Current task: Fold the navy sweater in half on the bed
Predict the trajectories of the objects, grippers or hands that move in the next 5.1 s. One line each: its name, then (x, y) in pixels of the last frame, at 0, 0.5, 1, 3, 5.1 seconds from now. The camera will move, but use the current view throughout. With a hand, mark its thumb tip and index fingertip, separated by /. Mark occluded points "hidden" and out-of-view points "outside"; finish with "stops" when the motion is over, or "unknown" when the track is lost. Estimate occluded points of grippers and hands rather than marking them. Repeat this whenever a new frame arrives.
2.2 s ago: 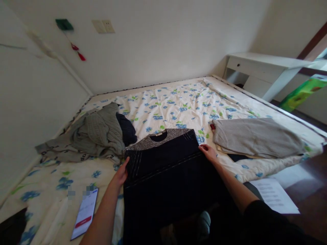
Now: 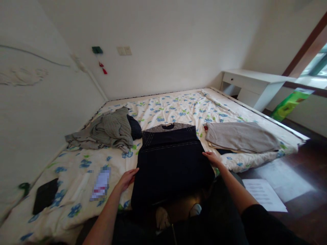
navy sweater with grey speckled yoke: (171, 163) (172, 165) (171, 167) (171, 165) (170, 154)
left hand: (142, 171)/(141, 172) (141, 191)/(142, 187) (139, 216)/(137, 214) (135, 163)/(133, 163) unknown

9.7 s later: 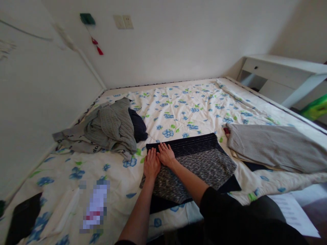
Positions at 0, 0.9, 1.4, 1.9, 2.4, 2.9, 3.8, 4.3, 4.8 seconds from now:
left hand: (157, 156)/(157, 148) (159, 153)/(156, 146) (159, 154)/(156, 146) (159, 154)/(156, 147) (159, 154)/(156, 146) (159, 154)/(156, 146) (159, 153)/(156, 146) (148, 167)/(149, 161) unknown
right hand: (157, 153)/(159, 145) (201, 144)/(202, 137) (212, 136)/(211, 134) unknown

